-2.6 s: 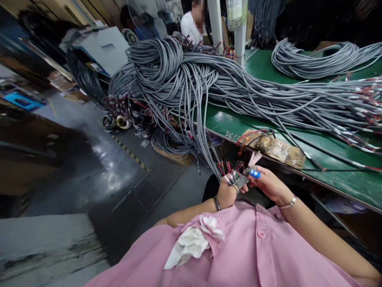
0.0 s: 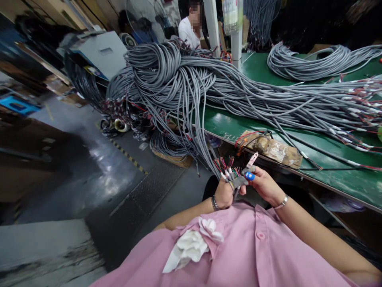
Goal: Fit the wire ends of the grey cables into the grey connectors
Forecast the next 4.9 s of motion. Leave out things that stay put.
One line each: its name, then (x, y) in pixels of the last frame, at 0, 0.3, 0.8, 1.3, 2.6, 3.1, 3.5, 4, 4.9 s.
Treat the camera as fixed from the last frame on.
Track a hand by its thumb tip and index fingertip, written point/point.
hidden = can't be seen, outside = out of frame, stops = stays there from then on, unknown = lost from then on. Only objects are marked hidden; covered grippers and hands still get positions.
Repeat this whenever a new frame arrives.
bunch of grey cables with coloured wire ends: (228, 175) (226, 175) (232, 171) (228, 178) (233, 175) (227, 175) (223, 171) (228, 179) (221, 183)
left hand: (243, 176)/(247, 188) (242, 177)/(244, 186) (247, 172)/(248, 179) (245, 175)/(246, 184) (247, 174)/(246, 182) (241, 174)/(244, 179) (237, 170)/(243, 170) (244, 194)/(245, 190) (235, 187)/(242, 180)
right hand: (247, 175)/(245, 176) (255, 166)/(252, 170) (260, 154)/(253, 159) (264, 156)/(253, 162) (258, 156)/(250, 159) (265, 161)/(257, 168) (271, 170)/(266, 169) (251, 187)/(248, 178) (261, 192)/(260, 191)

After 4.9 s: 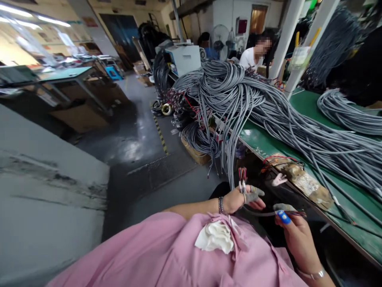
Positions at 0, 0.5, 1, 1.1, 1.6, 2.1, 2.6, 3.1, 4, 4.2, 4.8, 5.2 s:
bunch of grey cables with coloured wire ends: (242, 187) (255, 198) (253, 197) (258, 204) (252, 194) (246, 185) (251, 187) (249, 185) (246, 183) (245, 180) (258, 179) (257, 180)
left hand: (258, 195)/(263, 194) (271, 212)/(271, 209) (272, 215)/(265, 217) (270, 222)/(261, 221) (269, 208)/(261, 214) (264, 193)/(259, 199) (267, 196)/(261, 203) (265, 193)/(262, 201) (262, 190)/(258, 197) (263, 190)/(257, 195) (273, 194)/(266, 196) (272, 194)/(266, 196)
right hand: (279, 213)/(276, 214) (271, 211)/(266, 214) (272, 208)/(271, 208) (269, 210)/(267, 208) (270, 204)/(268, 202) (270, 198)/(269, 201) (270, 195)/(267, 193) (269, 193)/(268, 196) (268, 198)/(267, 200) (282, 196)/(273, 196) (287, 180)/(276, 183) (290, 180)/(276, 182)

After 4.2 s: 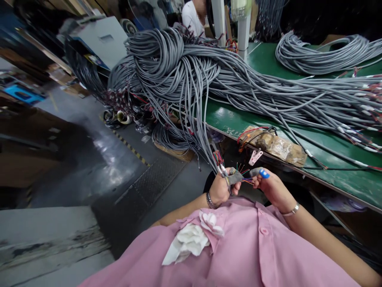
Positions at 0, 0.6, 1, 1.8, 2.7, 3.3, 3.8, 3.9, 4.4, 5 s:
bunch of grey cables with coloured wire ends: (222, 170) (234, 164) (234, 164) (233, 165) (230, 169) (233, 164) (231, 165) (231, 168) (231, 165) (232, 165)
left hand: (241, 174)/(238, 180) (251, 174)/(247, 177) (251, 174)/(247, 177) (252, 172)/(248, 178) (250, 175)/(246, 181) (252, 171)/(249, 177) (250, 172)/(247, 179) (250, 175)/(246, 181) (251, 170)/(246, 177) (251, 171)/(246, 177)
right hand: (261, 171)/(253, 173) (262, 153)/(253, 159) (264, 153)/(253, 159) (264, 154)/(258, 161) (268, 150)/(254, 156) (263, 151)/(254, 156) (266, 151)/(254, 157) (263, 152)/(254, 158) (263, 152)/(254, 157) (263, 151)/(252, 153)

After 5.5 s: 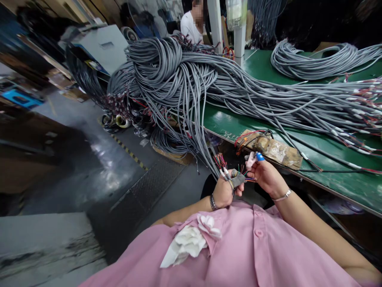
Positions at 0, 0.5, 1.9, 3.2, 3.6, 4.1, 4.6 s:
bunch of grey cables with coloured wire ends: (224, 172) (226, 172) (225, 167) (222, 172) (228, 181) (231, 177) (236, 182)
left hand: (243, 176)/(240, 181) (244, 173)/(242, 180) (243, 174)/(240, 177) (242, 178)/(238, 182) (245, 185)/(242, 192) (247, 184)/(245, 193) (251, 190)/(247, 198)
right hand: (258, 156)/(251, 160) (258, 155)/(251, 161) (261, 157)/(252, 161) (260, 163)/(251, 167) (249, 178)/(250, 184) (253, 181)/(251, 183) (246, 183)/(247, 184)

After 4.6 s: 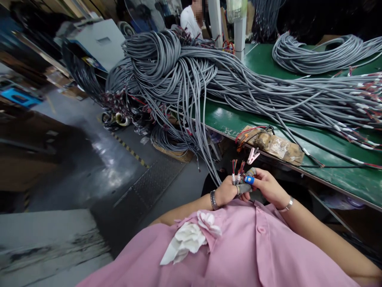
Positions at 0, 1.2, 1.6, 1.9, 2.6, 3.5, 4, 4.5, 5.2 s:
bunch of grey cables with coloured wire ends: (237, 178) (220, 168) (230, 162) (232, 161) (230, 169) (231, 164) (226, 166) stops
left hand: (252, 185)/(248, 194) (237, 170)/(237, 175) (248, 170)/(245, 175) (249, 170)/(247, 175) (248, 177)/(245, 181) (249, 170)/(246, 176) (246, 170)/(244, 175) stops
right hand: (248, 179)/(248, 180) (261, 163)/(253, 171) (259, 154)/(251, 163) (261, 151)/(252, 156) (261, 152)/(250, 158) (259, 152)/(251, 155) (259, 152)/(252, 155) (261, 152)/(249, 157) (265, 151)/(252, 157)

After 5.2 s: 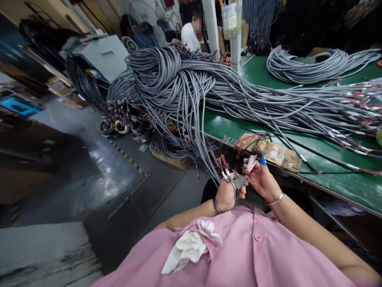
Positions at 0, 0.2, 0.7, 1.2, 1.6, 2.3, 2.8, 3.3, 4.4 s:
bunch of grey cables with coloured wire ends: (226, 174) (228, 181) (235, 182) (232, 181) (224, 179) (228, 171) (229, 174) (228, 169) (227, 173)
left hand: (245, 178)/(243, 184) (244, 183)/(242, 190) (251, 191)/(247, 197) (248, 186)/(247, 195) (241, 181)/(241, 188) (248, 177)/(246, 182) (247, 180)/(246, 185) (247, 176)/(244, 180) (245, 175)/(244, 181)
right hand: (263, 158)/(250, 164) (257, 168)/(248, 178) (248, 181)/(248, 185) (248, 182)/(249, 184) (245, 178)/(246, 181) (260, 158)/(249, 165) (263, 157)/(252, 165) (258, 159)/(250, 166) (259, 159)/(252, 165)

